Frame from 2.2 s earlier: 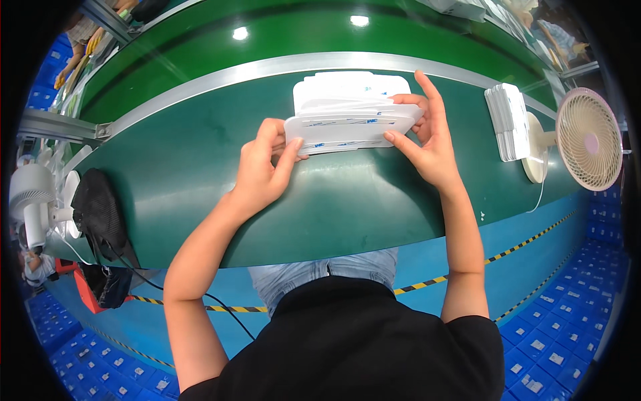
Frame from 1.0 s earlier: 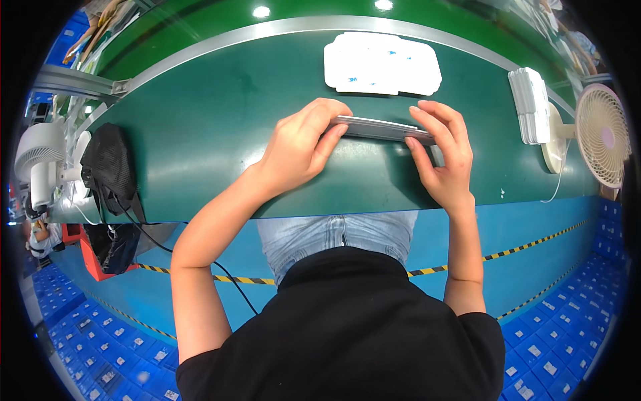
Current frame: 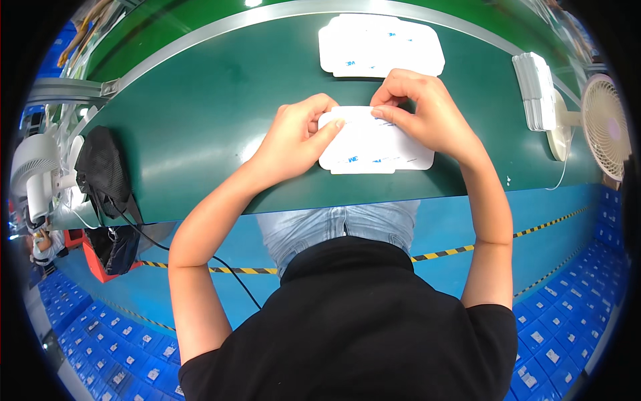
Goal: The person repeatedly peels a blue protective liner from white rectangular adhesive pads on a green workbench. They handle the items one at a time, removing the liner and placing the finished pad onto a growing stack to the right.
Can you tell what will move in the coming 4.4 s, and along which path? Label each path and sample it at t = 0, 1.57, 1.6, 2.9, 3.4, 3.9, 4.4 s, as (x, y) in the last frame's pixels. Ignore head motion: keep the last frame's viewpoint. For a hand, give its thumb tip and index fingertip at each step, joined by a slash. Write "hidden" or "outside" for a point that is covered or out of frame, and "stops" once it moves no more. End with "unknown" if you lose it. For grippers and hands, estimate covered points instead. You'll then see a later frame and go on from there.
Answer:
bundle of white adhesive cards: (376, 139) (372, 148) (372, 147) (370, 156) (368, 155) (369, 156) (370, 161)
left hand: (340, 123)/(337, 122) (370, 172)/(360, 127) (372, 172)/(360, 127) (370, 192)/(356, 144) (367, 183)/(349, 142) (379, 205)/(351, 141) (362, 210)/(355, 159)
right hand: (377, 113)/(381, 108) (376, 152)/(371, 128) (376, 153)/(371, 128) (376, 160)/(374, 131) (381, 158)/(375, 129) (387, 157)/(379, 130) (377, 206)/(375, 181)

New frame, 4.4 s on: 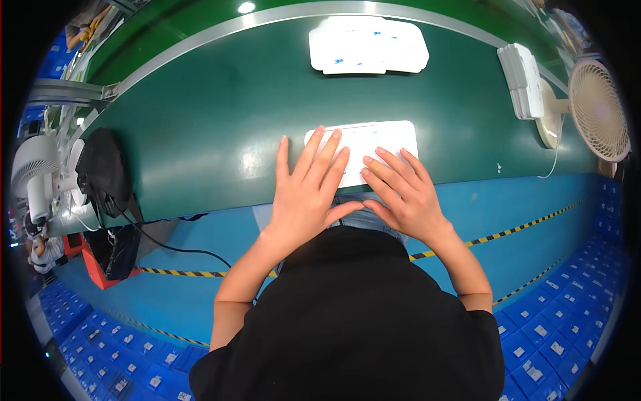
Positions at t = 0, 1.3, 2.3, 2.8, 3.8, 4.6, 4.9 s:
bundle of white adhesive cards: (361, 153) (356, 150) (366, 144) (365, 139) (360, 139) (354, 147) (357, 139)
left hand: (356, 202)/(347, 151) (340, 191)/(340, 169) (337, 178)/(347, 171) (337, 178)/(344, 172) (341, 199)/(351, 168) (328, 203)/(337, 176) (324, 194)/(335, 169)
right hand: (370, 198)/(366, 172) (374, 121)/(373, 117) (388, 177)/(382, 167) (385, 174)/(385, 167) (369, 167)/(377, 146) (376, 167)/(377, 149) (379, 164)/(380, 138)

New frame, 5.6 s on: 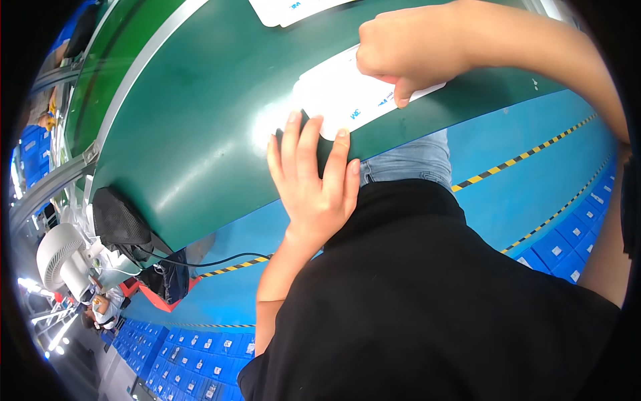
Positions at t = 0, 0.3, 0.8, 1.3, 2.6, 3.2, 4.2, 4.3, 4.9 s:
bundle of white adhesive cards: (361, 88) (358, 90) (355, 89) (355, 92) (307, 13) outside outside outside outside
left hand: (347, 159)/(345, 135) (355, 160)/(340, 133) (387, 157)/(363, 116) (356, 162)/(349, 134) (241, 44)/(255, 21) (277, 59)/(273, 38) (310, 71)/(304, 48) stops
right hand: (405, 97)/(402, 69) (385, 112)/(388, 79) (400, 104)/(393, 75) (406, 94)/(404, 76) outside outside unknown

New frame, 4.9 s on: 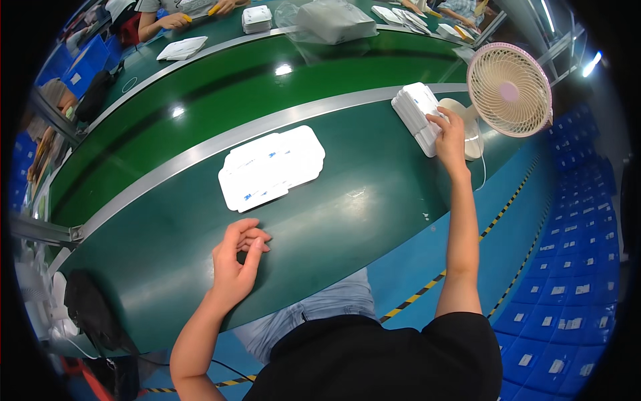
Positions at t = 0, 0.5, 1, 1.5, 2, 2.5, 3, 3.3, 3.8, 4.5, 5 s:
bundle of white adhesive cards: (271, 167) (271, 167) (266, 176) (264, 191) (264, 195) (255, 208) (257, 205) (257, 208) (271, 230) (287, 257) (290, 268)
left hand: (260, 240)/(257, 222) (255, 232)/(252, 216) (224, 204)/(220, 198) (235, 206)/(224, 201) (237, 211)/(222, 197) (244, 217)/(233, 195) (243, 220)/(236, 203) (246, 218)/(236, 197) (261, 227)/(254, 219) (269, 243)/(263, 242) (272, 263)/(277, 249)
right hand: (444, 131)/(428, 116) (325, 149)/(323, 123) (276, 190)/(273, 156) (287, 178)/(284, 141) (293, 177)/(296, 158) (292, 198)/(281, 172) (289, 198)/(280, 165) (289, 199)/(278, 179) (290, 201)/(288, 190) (296, 230)/(299, 225) (321, 252)/(300, 240)

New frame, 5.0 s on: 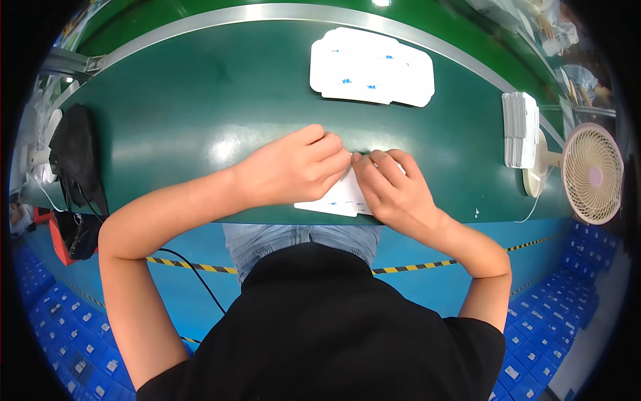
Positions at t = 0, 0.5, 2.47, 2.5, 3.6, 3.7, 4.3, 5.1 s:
left hand: (316, 168)/(330, 156) (324, 183)/(325, 150) (343, 192)/(335, 155) (343, 193)/(335, 156) (341, 221)/(322, 168) (344, 226)/(321, 168) (352, 224)/(323, 167) (316, 234)/(323, 213)
right hand: (373, 184)/(361, 160) (364, 174)/(357, 148) (365, 193)/(360, 164) (365, 194)/(359, 165) (343, 189)/(354, 162) (332, 195)/(354, 164) (333, 211)/(354, 169) (346, 221)/(347, 202)

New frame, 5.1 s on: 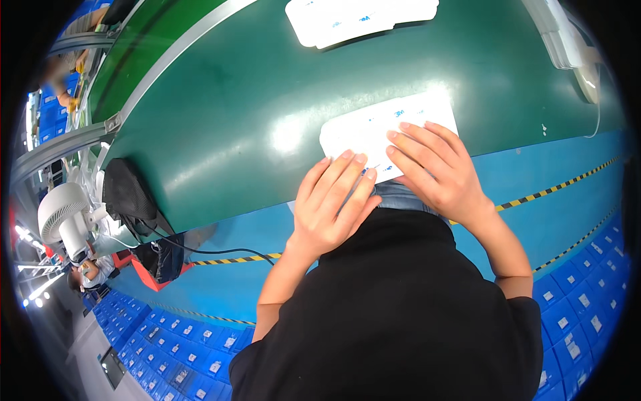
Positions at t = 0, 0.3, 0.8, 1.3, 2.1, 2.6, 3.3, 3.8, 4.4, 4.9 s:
bundle of white adhesive cards: (386, 138) (384, 139) (381, 123) (378, 118) (378, 135) (381, 127) (373, 108) (375, 104) (371, 102) (365, 101)
left hand: (375, 193)/(371, 169) (363, 176)/(369, 159) (362, 170)/(361, 144) (365, 169)/(360, 136) (349, 154)/(359, 145) (356, 162)/(362, 155) (357, 155)/(357, 148) (357, 153)/(356, 148) (356, 137)/(354, 135) (358, 158)/(362, 133)
right hand: (402, 172)/(395, 150) (401, 169)/(399, 150) (397, 158)/(394, 130) (391, 90)/(386, 69) (401, 129)/(402, 110) (401, 168)/(397, 158) (394, 150)/(389, 144) (398, 139)/(390, 138) (387, 135)/(394, 117) (383, 132)/(399, 107)

